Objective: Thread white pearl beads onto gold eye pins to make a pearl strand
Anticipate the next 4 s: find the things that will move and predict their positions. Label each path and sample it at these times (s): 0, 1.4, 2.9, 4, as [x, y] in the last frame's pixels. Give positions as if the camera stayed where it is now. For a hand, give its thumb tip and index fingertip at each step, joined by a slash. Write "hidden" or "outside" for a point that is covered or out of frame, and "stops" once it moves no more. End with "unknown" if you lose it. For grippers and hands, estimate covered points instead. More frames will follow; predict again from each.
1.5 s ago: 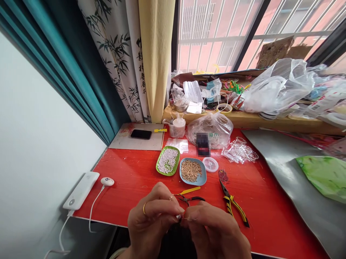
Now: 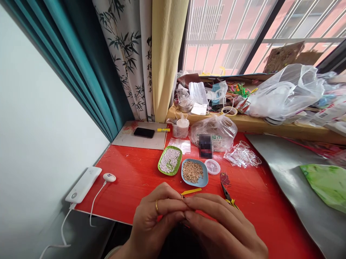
pearl strand on gold wire: hidden [180, 225] [189, 212] [191, 211]
white pearl bead: hidden [205, 215] [194, 216] hidden
left hand: [185, 213]/[197, 211] [191, 202]/[184, 201] [187, 205]/[189, 197] [189, 208]/[190, 205]
right hand: [196, 228]/[183, 219] [216, 221]/[207, 221] [207, 226]/[193, 224] unknown

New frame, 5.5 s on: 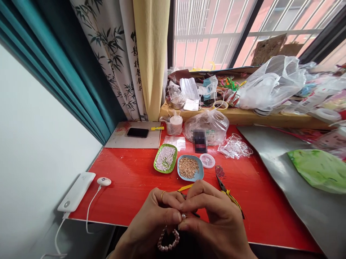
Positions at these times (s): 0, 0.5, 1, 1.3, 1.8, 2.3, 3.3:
pearl strand on gold wire: [168, 241] [171, 215] [170, 208] [165, 211] [156, 216] [153, 213] [158, 212]
black-handled pliers: [194, 196] [194, 196] [193, 196] [200, 173] hidden hidden [164, 197]
white pearl bead: [183, 217] [176, 194] [174, 192] [169, 196] [161, 199] [162, 198] [168, 190]
left hand: [183, 216]/[181, 213] [177, 191]/[175, 195] [175, 190]/[172, 193] [171, 194]/[168, 195] [163, 195]/[161, 196] [165, 197]/[162, 196] [169, 188]/[167, 192]
right hand: [176, 225]/[177, 212] [213, 196]/[217, 192] [192, 206]/[191, 195] [212, 187]/[193, 186] [195, 229]/[185, 196] [190, 225]/[178, 198] [198, 205]/[188, 182]

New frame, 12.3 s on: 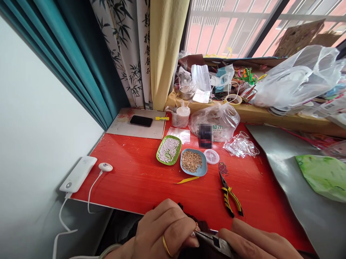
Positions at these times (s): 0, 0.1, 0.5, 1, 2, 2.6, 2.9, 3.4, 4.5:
pearl strand on gold wire: [194, 230] [190, 220] [197, 235] [187, 220] [175, 231] [187, 209] [170, 197] [170, 188] [174, 181]
left hand: [195, 237]/[202, 233] [197, 239]/[202, 236] [198, 240]/[201, 237] [191, 251]/[207, 238] [166, 211]/[163, 252] [183, 200]/[177, 206] [170, 174]/[170, 192] [179, 185]/[177, 191] [184, 171]/[184, 176]

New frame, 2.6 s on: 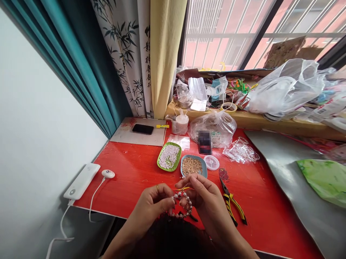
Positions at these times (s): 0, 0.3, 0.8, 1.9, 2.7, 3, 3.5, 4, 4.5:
pearl strand on gold wire: [182, 205] [167, 196] [168, 190] [172, 184] [164, 175] [163, 183] [163, 190] [165, 197] [165, 204]
left hand: [178, 197]/[174, 204] [166, 174]/[167, 191] [176, 186]/[174, 193] [182, 174]/[182, 180] [162, 164]/[164, 176] [164, 169]/[165, 179] [166, 176]/[169, 181] [172, 188]/[169, 182] [170, 192]/[171, 189]
right hand: [188, 174]/[183, 184] [184, 178]/[178, 179] [176, 195]/[172, 197] [184, 162]/[184, 167] [183, 148]/[183, 144] [188, 141]/[188, 138] [189, 141]/[190, 139] [190, 137]/[191, 135] [192, 134]/[193, 132]

